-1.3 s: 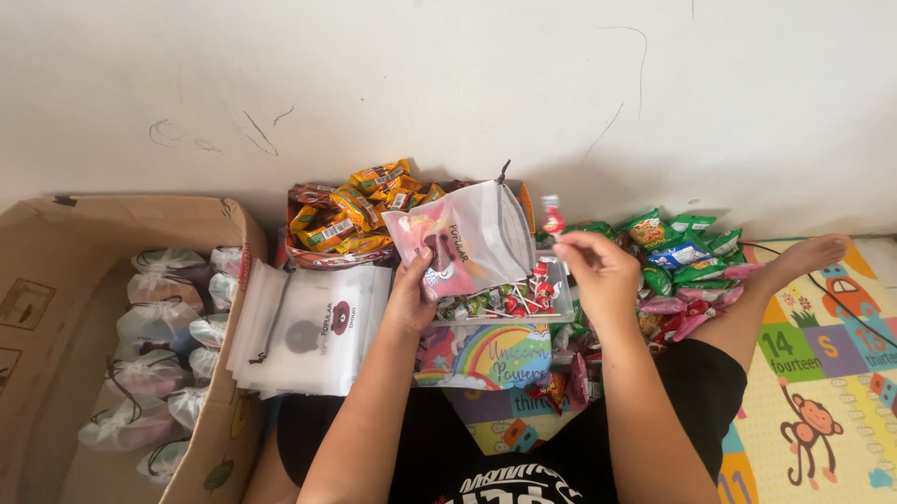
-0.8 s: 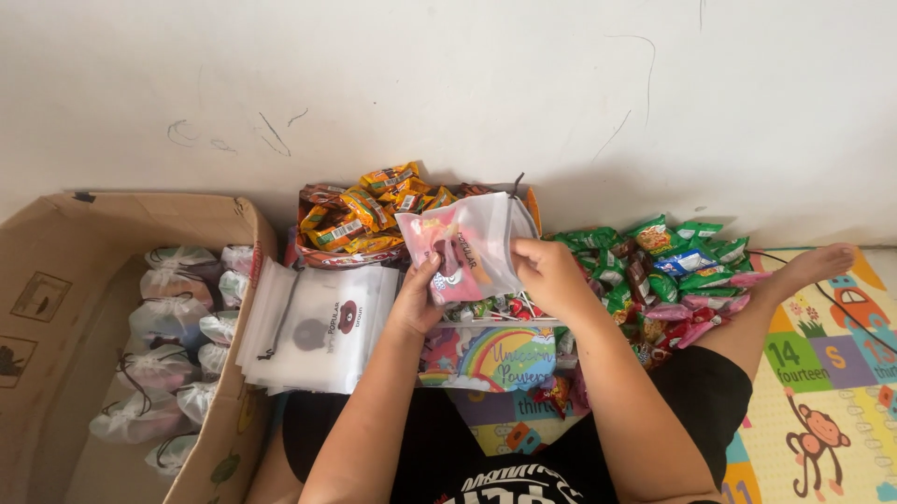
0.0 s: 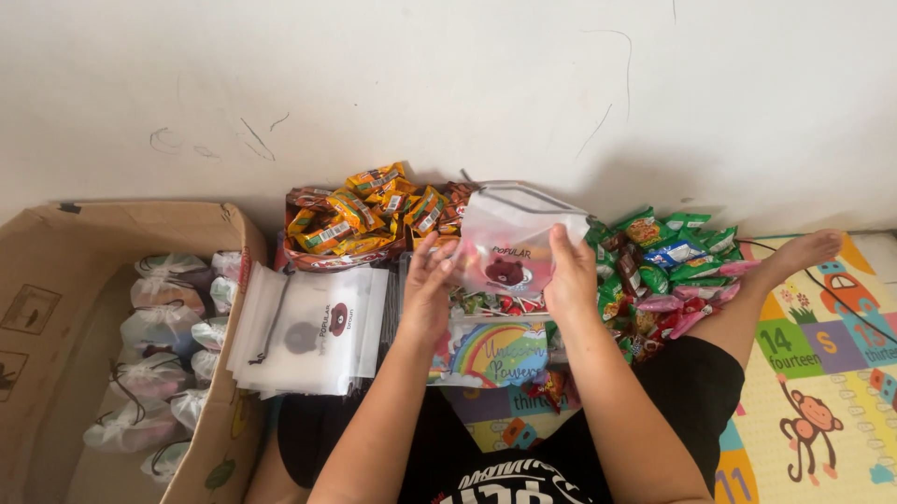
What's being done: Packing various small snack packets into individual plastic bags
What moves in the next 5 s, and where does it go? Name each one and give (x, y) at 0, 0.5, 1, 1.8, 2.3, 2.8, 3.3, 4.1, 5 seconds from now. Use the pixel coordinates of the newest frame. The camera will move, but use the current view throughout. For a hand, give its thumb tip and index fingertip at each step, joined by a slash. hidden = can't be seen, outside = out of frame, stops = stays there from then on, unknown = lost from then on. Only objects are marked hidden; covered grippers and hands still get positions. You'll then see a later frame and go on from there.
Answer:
translucent drawstring bag with bear print and snacks: (514, 249) (511, 264) (515, 268) (514, 270) (504, 274) (505, 286) (512, 276) (491, 290) (506, 285)
left hand: (450, 259)/(434, 231) (471, 248)/(456, 221) (484, 239)/(482, 234) (404, 230)/(406, 241) (412, 235)/(412, 247) (521, 322)/(504, 256) (515, 318)/(496, 276) (454, 236)/(467, 246) (468, 275)/(470, 274)
right hand: (561, 231)/(549, 225) (550, 242)/(548, 257) (564, 244)/(544, 238) (645, 234)/(619, 240) (514, 270)/(521, 244) (517, 266)/(526, 255) (552, 242)/(552, 224) (528, 292)/(521, 276) (534, 284)/(544, 270)

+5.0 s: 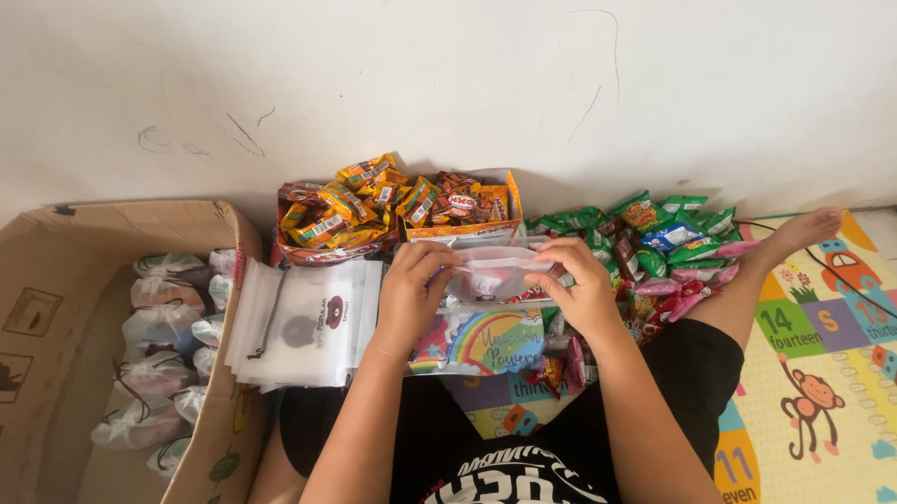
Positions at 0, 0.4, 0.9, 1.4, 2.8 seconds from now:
translucent drawstring bag with bear print and snacks: (496, 274) (495, 283) (493, 286) (490, 285) (476, 284)
left hand: (457, 266)/(459, 265) (458, 269)/(456, 272) (455, 282)/(450, 287) (452, 276)/(456, 278) (452, 278)/(428, 255)
right hand: (524, 273)/(534, 258) (530, 285)/(545, 281) (529, 291)/(552, 296) (533, 280)/(530, 273) (514, 319)/(516, 322)

